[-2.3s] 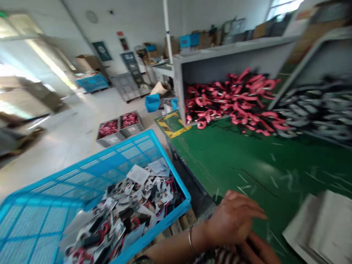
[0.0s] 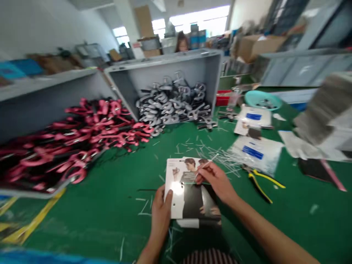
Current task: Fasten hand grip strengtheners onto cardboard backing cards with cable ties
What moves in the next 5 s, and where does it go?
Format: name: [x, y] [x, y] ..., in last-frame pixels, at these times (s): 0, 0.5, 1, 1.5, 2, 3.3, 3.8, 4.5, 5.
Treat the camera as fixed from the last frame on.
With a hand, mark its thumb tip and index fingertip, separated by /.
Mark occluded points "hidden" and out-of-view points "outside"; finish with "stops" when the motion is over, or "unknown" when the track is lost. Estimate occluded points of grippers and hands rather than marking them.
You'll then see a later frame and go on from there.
printed cardboard backing card: [185, 188] [176, 197] [177, 196] [176, 193] [179, 195] [179, 187] [180, 191] [173, 179] [174, 183]
white cable ties: [205, 166] [175, 177] [177, 184] [187, 179] [192, 178] [175, 168] [177, 170] [173, 168] [173, 169]
left hand: [170, 192]/[168, 187] [151, 198]/[157, 195] [161, 192]/[166, 186] [163, 185]/[166, 182] [167, 182]/[171, 179] [173, 185]/[172, 182] [176, 186]/[176, 181] [165, 184]/[172, 177] [168, 190]/[169, 185]
right hand: [199, 169]/[198, 171] [172, 180]/[171, 181] [173, 186]/[171, 187] [182, 181]/[178, 181] [185, 179]/[182, 179] [171, 174]/[171, 176] [176, 176]/[176, 178] [173, 169]/[169, 171] [174, 173]/[172, 174]

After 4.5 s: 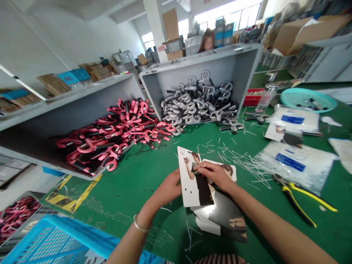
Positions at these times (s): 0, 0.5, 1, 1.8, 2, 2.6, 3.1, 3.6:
printed cardboard backing card: [195, 177] [195, 181] [196, 181] [193, 181] [194, 183] [203, 187] [212, 184] [202, 184]
white cable tie: hidden hidden hidden hidden hidden hidden [240, 157] [248, 151]
left hand: [190, 181]/[197, 175] [192, 186]/[193, 182] [195, 185]/[194, 182] [190, 180]/[191, 179] [186, 178]/[186, 175] [191, 187]/[190, 180] [194, 195]/[194, 187] [180, 172]/[180, 169]
right hand: [198, 168]/[193, 168] [199, 172]/[196, 172] [201, 170]/[198, 171] [199, 177]/[193, 177] [194, 182]/[193, 179] [231, 172]/[228, 173] [240, 158]/[241, 161] [250, 151]/[250, 154]

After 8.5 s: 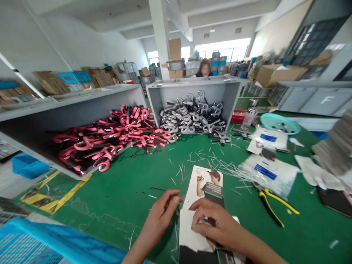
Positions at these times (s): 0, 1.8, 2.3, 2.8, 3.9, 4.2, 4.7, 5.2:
printed cardboard backing card: [203, 202] [202, 193] stops
pink and black hand grip strengthener: hidden hidden hidden hidden [164, 171] [197, 183] [213, 197] [205, 186]
left hand: [181, 204]/[185, 201] [89, 149]/[79, 148] [167, 176]/[167, 165] unknown

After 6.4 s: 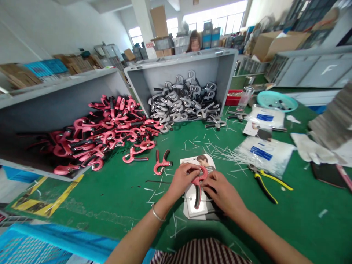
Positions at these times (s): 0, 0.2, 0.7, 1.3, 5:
left hand: [200, 171]/[202, 170] [200, 175]/[201, 175] [200, 175]/[202, 176] [200, 176]/[201, 176] [197, 205]/[199, 206]
right hand: [203, 186]/[200, 185] [204, 187]/[201, 187] [205, 177]/[204, 181] [202, 182]/[202, 187] [199, 204]/[202, 202]

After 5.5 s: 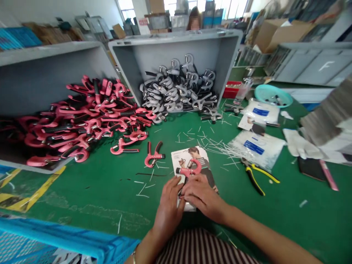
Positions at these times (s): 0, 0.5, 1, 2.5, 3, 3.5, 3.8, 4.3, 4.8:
printed cardboard backing card: [193, 176] [180, 176] [188, 176] [171, 157] [171, 161] [164, 162] [137, 171] [83, 190] [83, 190]
printed cardboard backing card: hidden [194, 179] [194, 179] [194, 179] [194, 179] [194, 179] [194, 179] [191, 176] [184, 173]
pink and black hand grip strengthener: [190, 173] [178, 174] [186, 174] [171, 159] [173, 162] [164, 161] [136, 170] [78, 190] [78, 190]
yellow and black cutting pliers: [256, 173] [256, 173] [246, 177] [204, 191] [197, 194] [205, 214] [235, 195] [233, 200] [233, 200]
left hand: [183, 195]/[185, 185] [166, 188]/[166, 182] [182, 179]/[184, 174] [172, 172]/[165, 163] [173, 174]/[169, 166] [160, 173]/[157, 167] unknown
right hand: [185, 197]/[185, 201] [249, 182]/[259, 172] [248, 192]/[243, 177] [210, 198]/[204, 177] [203, 201]/[198, 184] [208, 219]/[200, 208] [236, 205]/[233, 186] [214, 152]/[216, 152] [215, 142]/[216, 144]

